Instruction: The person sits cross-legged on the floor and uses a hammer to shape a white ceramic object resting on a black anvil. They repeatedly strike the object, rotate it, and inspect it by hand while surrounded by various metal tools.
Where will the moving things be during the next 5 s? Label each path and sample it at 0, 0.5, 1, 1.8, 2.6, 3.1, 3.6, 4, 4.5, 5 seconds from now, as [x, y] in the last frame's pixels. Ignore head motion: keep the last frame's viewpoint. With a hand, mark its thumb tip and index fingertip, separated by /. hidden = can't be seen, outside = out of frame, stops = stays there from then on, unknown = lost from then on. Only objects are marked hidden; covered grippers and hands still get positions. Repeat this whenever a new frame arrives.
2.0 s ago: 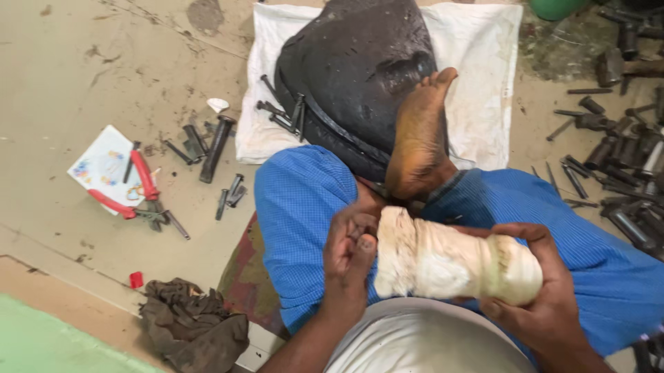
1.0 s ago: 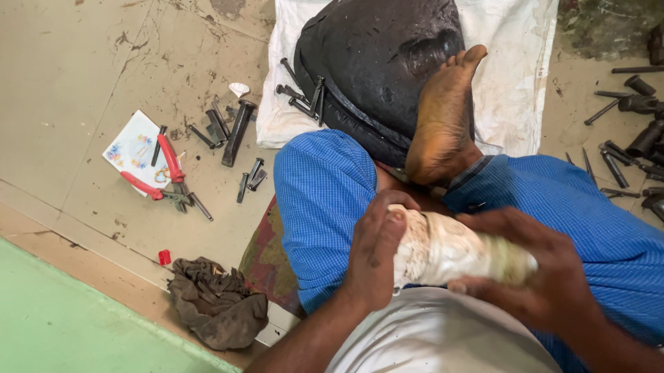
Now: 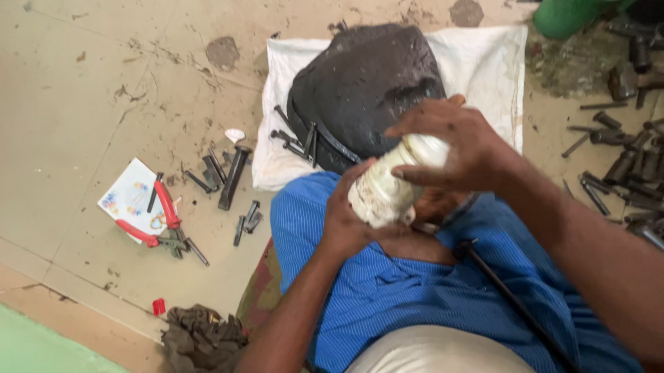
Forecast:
white domed ornamental body: [409, 168] [377, 119] [355, 83] [322, 98] [318, 102] [323, 111] [327, 114] [325, 102] [318, 80] [320, 80]
white speckled ornamental base: [373, 205] [373, 152] [373, 127] [362, 118] [354, 124] [359, 132] [363, 135] [362, 125] [350, 97] [350, 102]
small dark metal hammer: [506, 295] [506, 295] [506, 295] [455, 141] [342, 113] [347, 125] [341, 130] [343, 129] [366, 95] [310, 94]
left hand: [407, 231]/[373, 165] [399, 162]/[347, 107] [381, 93]/[339, 36] [338, 97]/[308, 79] [332, 104]/[309, 87] [339, 107]/[312, 90] [344, 109]/[313, 92] [344, 109]/[314, 95] [316, 74]/[308, 68] [315, 74]/[308, 69]
right hand: [399, 175]/[394, 134] [374, 142]/[345, 92] [479, 144]/[484, 148] [498, 189]/[487, 169] [424, 155]/[401, 119] [433, 158]/[404, 125] [425, 159]/[396, 128] [427, 158]/[402, 129] [427, 126]/[425, 98] [383, 109]/[375, 85]

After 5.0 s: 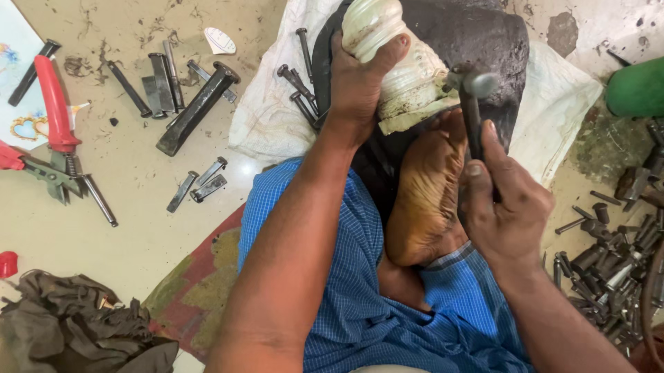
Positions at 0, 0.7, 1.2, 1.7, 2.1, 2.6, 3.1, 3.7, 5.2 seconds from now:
white domed ornamental body: [392, 52] [384, 50] [386, 59] [396, 72] [404, 43] [419, 40] [433, 37] [493, 67] [504, 86]
white speckled ornamental base: [418, 109] [413, 105] [418, 114] [427, 124] [441, 101] [455, 94] [460, 99] [466, 139] [469, 130]
small dark metal hammer: [474, 135] [460, 116] [461, 115] [489, 142] [546, 119] [536, 69] [556, 90] [504, 144] [494, 226]
left hand: [399, 44]/[377, 21] [397, 42]/[377, 25] [404, 41]/[381, 20] [405, 50]/[384, 27] [410, 35]/[372, 17] [437, 50]/[380, 2] [448, 56]/outside [490, 134]/[463, 10] [495, 172]/[454, 34]
right hand: [481, 160]/[494, 126] [468, 166]/[480, 128] [472, 158]/[489, 105] [474, 163]/[482, 125] [475, 147]/[547, 108] [500, 93]/[539, 60] [496, 109]/[553, 68] [459, 161]/[526, 105] [495, 82]/[510, 43]

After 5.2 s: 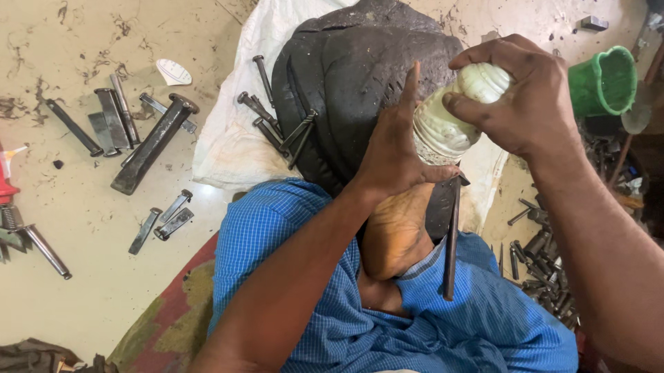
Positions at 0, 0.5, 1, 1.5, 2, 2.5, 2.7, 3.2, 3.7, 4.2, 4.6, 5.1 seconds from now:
white domed ornamental body: [462, 106] [462, 107] [464, 112] [475, 108] [509, 145] [495, 343] outside outside outside outside outside outside
white speckled ornamental base: [437, 148] [437, 152] [445, 165] [462, 166] [485, 213] outside outside outside outside outside outside outside
left hand: [465, 184]/[411, 63] [458, 178]/[416, 67] [465, 192]/[449, 92] [469, 191]/[465, 86] [502, 242]/[496, 138] outside/[532, 346] outside outside outside/[530, 367] outside/[507, 369] outside outside/[486, 367]
right hand: [454, 102]/[462, 67] [450, 93]/[463, 56] [488, 145]/[505, 107] [492, 268]/[504, 251] [474, 270]/[483, 258] [468, 357]/[446, 303] outside/[498, 327] outside/[503, 336] outside/[528, 348] outside/[549, 342] outside/[591, 324] outside/[584, 345]

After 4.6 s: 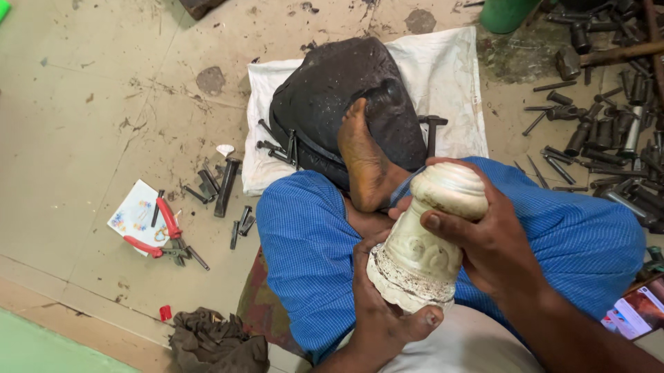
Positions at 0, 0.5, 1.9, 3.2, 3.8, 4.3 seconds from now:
white domed ornamental body: [434, 228] [430, 231] [445, 227] [474, 206] [439, 227] [434, 227]
white speckled ornamental base: [408, 286] [410, 288] [412, 276] [414, 269] [405, 277] [405, 276]
left hand: [437, 314]/[394, 235] [432, 312]/[398, 241] [438, 292]/[399, 232] [435, 292]/[396, 234] [427, 288]/[392, 234] [430, 285]/[394, 234]
right hand: [431, 216]/[434, 160] [427, 233]/[421, 177] [437, 216]/[449, 170] [475, 190]/[479, 151] [430, 219]/[444, 175] [425, 220]/[439, 174]

